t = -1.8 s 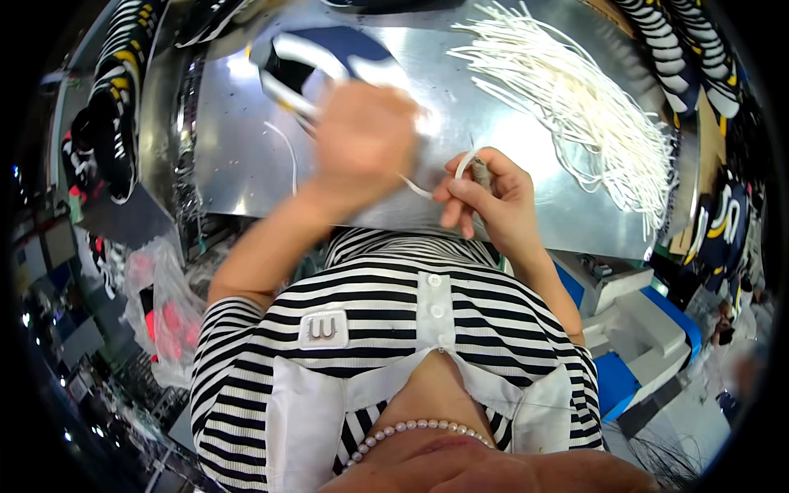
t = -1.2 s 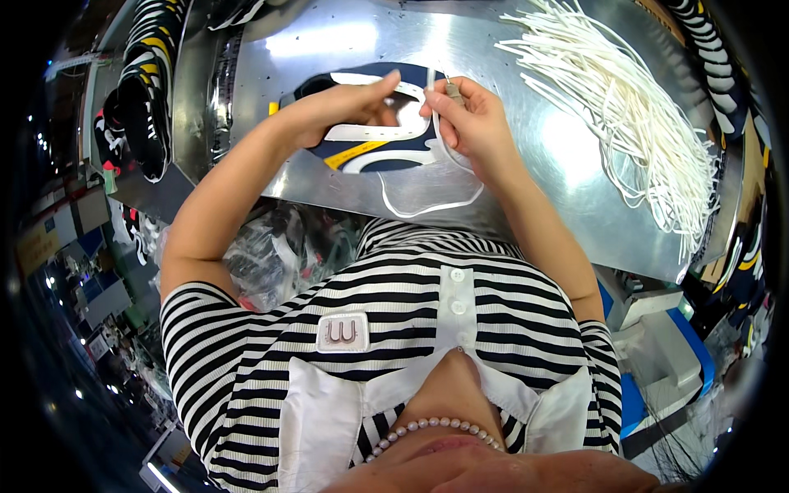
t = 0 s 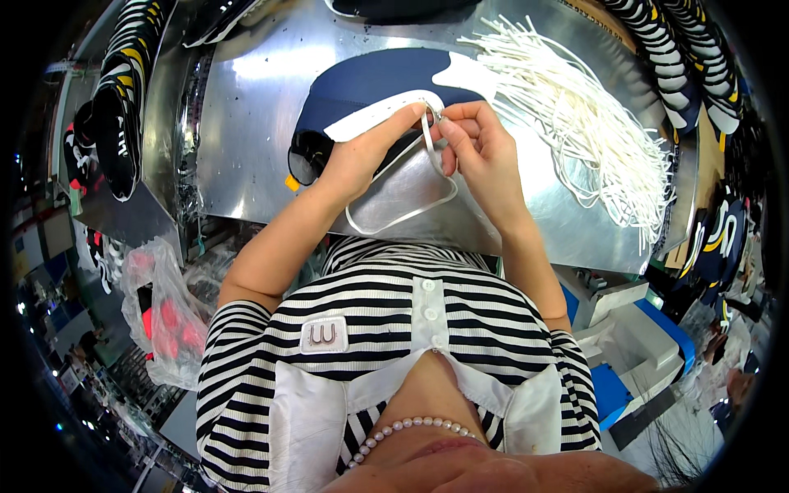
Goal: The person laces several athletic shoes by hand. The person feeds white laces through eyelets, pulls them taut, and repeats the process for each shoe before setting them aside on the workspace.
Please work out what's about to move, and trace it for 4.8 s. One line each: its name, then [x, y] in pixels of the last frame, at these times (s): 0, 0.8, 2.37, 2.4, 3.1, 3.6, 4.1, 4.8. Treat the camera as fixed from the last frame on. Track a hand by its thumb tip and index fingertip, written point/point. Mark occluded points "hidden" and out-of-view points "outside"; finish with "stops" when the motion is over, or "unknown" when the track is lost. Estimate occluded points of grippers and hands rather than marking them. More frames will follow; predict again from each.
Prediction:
navy and white shoe upper: [376, 105] [366, 109] [365, 12] [368, 18] [398, 109] [404, 117] [404, 123] [374, 129]
white shoelace: [444, 191] [427, 170] [466, 131] [463, 135] [456, 89] [454, 108] [456, 114] [438, 194]
lacing hook tool: [444, 122] [493, 118] [479, 246] [480, 250] [452, 117] [457, 149] [438, 142] [495, 134]
left hand: [417, 109]/[424, 110] [391, 114]/[403, 114] [356, 3]/outside [355, 6]/outside [429, 129]/[415, 120] [426, 127]/[412, 122] [424, 152]/[436, 134] [414, 156]/[413, 155]
right hand: [443, 126]/[442, 124] [473, 130]/[488, 107] [469, 244]/[469, 239] [473, 248]/[473, 243] [429, 113]/[431, 101] [450, 148]/[455, 148] [434, 142]/[450, 130] [449, 141]/[481, 121]

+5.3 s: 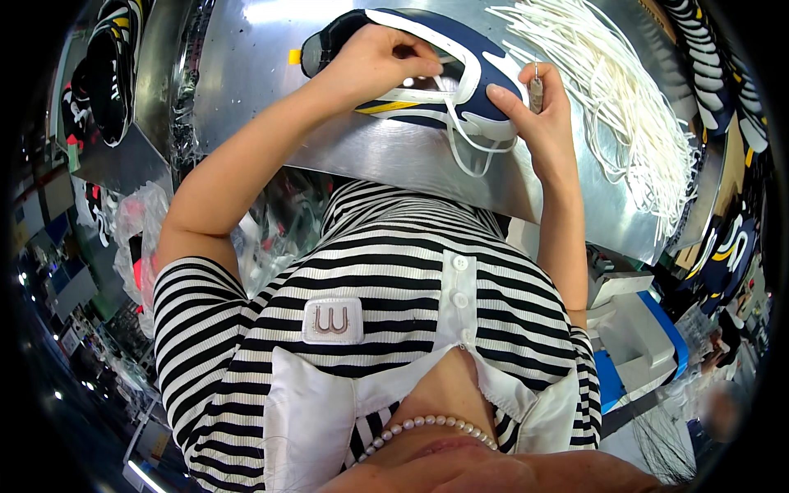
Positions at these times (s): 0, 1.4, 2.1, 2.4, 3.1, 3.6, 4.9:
navy and white shoe upper: [413, 71] [353, 20] [371, 49] [385, 54] [395, 69] [412, 62] [426, 73]
white shoelace: [459, 129] [408, 56] [414, 77] [424, 93] [448, 120] [464, 99] [455, 82]
lacing hook tool: [535, 92] [465, 31] [436, 68] [440, 75] [466, 53] [484, 40] [467, 108]
left hand: [434, 73]/[434, 70] [326, 0]/outside [396, 44]/[401, 76] [406, 56]/[410, 75] [433, 90]/[435, 83] [442, 74]/[437, 61] [425, 97]/[418, 77]
right hand: [489, 92]/[520, 84] [426, 23]/[421, 25] [405, 68]/[425, 47] [410, 79]/[437, 57] [446, 79]/[452, 79] [486, 42]/[478, 36] [461, 117]/[468, 99]

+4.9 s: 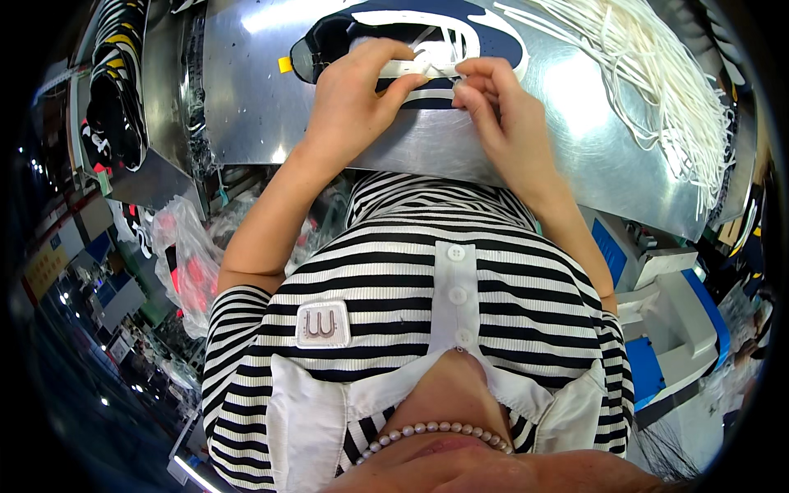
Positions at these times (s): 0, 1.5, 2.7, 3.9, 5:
navy and white shoe upper: [413, 52] [417, 47] [423, 58] [413, 81] [415, 63]
white shoelace: [446, 55] [445, 58] [467, 84] [459, 99] [462, 75]
lacing hook tool: [464, 81] [485, 71] [490, 104] [470, 48] [512, 62]
left hand: [418, 77]/[406, 57] [422, 89]/[419, 77] [429, 99]/[424, 81] [432, 75]/[411, 42] [404, 50]/[400, 18]
right hand: [458, 92]/[463, 71] [461, 77]/[463, 59] [469, 112]/[483, 94] [439, 54]/[440, 50] [495, 72]/[505, 58]

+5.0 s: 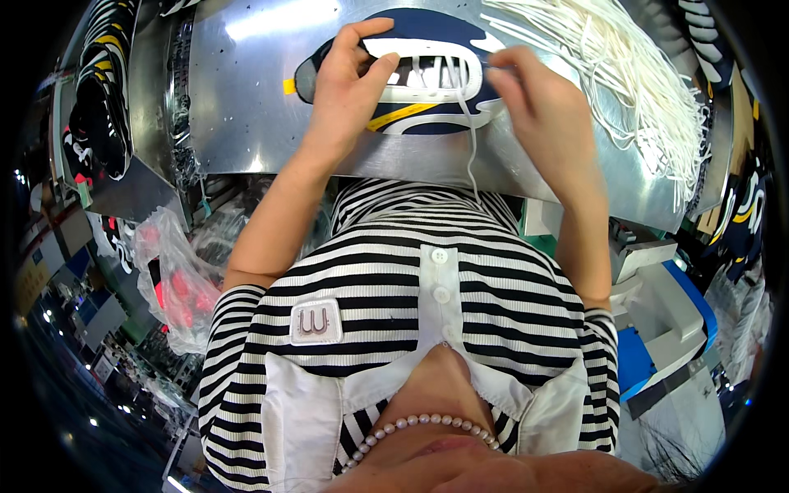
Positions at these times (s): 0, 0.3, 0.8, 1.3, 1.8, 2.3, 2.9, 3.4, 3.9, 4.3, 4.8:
navy and white shoe upper: [404, 71] [420, 64] [422, 52] [430, 19] [423, 43] [417, 43] [427, 45] [426, 52] [415, 44] [413, 53] [427, 62]
white shoelace: [450, 84] [460, 74] [457, 63] [477, 32] [471, 48] [458, 43] [464, 50] [464, 59] [462, 82] [444, 90] [474, 68]
lacing hook tool: [499, 71] [497, 63] [485, 100] [509, 76] [508, 62] [501, 49] [485, 91] [477, 88] [522, 66] [470, 49] [562, 39]
left hand: [395, 59]/[391, 27] [408, 61]/[420, 28] [433, 81]/[435, 55] [445, 64]/[457, 50] [431, 60]/[434, 47] [449, 73]/[435, 48] [451, 75]/[437, 56] [446, 84]/[434, 67] [439, 92]/[442, 83] [426, 89]/[433, 80] [438, 93]/[438, 49]
right hand: [484, 80]/[492, 67] [479, 63]/[488, 55] [464, 98]/[476, 98] [473, 69]/[472, 71] [477, 67]/[475, 61] [469, 35]/[476, 33] [477, 91]/[479, 90] [468, 86]/[479, 86] [506, 73]/[502, 51] [450, 66]/[445, 49] [528, 35]/[516, 21]

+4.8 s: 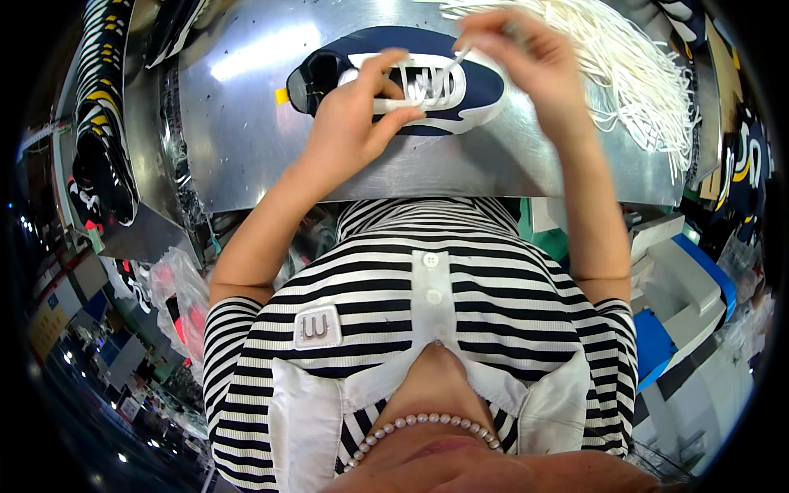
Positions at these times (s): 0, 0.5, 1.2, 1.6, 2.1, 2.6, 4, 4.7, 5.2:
navy and white shoe upper: [397, 81] [386, 87] [396, 91] [393, 95] [390, 85] [388, 83] [394, 72] [379, 68] [383, 70]
white shoelace: [435, 81] [427, 91] [423, 107] [420, 108] [423, 84] [422, 86] [411, 60] [412, 55] [404, 63]
lacing hook tool: [515, 35] [449, 51] hidden hidden [460, 33] [469, 46] [430, 73] [435, 98] [437, 80]
left hand: [412, 109]/[406, 67] [413, 80]/[391, 52] [402, 89]/[402, 61] [396, 82]/[402, 58] [396, 69]/[389, 45] [401, 101]/[397, 57] [391, 54]/[390, 32] [374, 96]/[369, 76] [398, 94]/[384, 73]
right hand: [481, 38]/[468, 26] [420, 61]/[417, 50] [432, 87]/[440, 79] [411, 83]/[422, 56] [440, 39]/[445, 33] [449, 41]/[453, 31] [417, 82]/[409, 69] [407, 102]/[416, 99] [402, 80]/[408, 72]

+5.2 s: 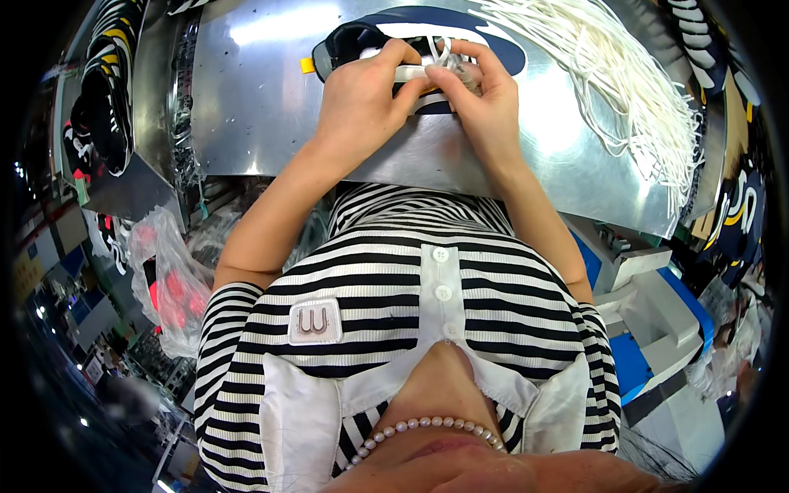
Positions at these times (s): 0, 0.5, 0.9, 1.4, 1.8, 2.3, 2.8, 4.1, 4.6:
navy and white shoe upper: [417, 57] [423, 51] [423, 65] [426, 70] [302, 11] outside stops
white shoelace: [441, 53] [453, 50] [460, 66] [463, 73] [369, 32] outside outside stops
lacing hook tool: [466, 76] [453, 92] [521, 65] [498, 49] [469, 36] [556, 61] outside [457, 65] [489, 48]
navy and white shoe upper: hidden hidden hidden hidden outside outside outside [379, 71] [405, 60]
white shoelace: hidden hidden hidden hidden hidden hidden hidden [536, 160] [469, 102]
left hand: [424, 83]/[414, 61] [425, 96]/[424, 73] [426, 106]/[435, 84] [369, 121]/[366, 90] [282, 33]/[283, 13] outside outside [343, 67]/[332, 50] [414, 20]/[446, 43]
right hand: [432, 70]/[437, 64] [447, 93]/[454, 98] [521, 62]/[511, 61] [498, 51]/[490, 45] [448, 36]/[445, 28] [537, 49]/[540, 43] outside [430, 62]/[429, 65] [461, 34]/[454, 35]

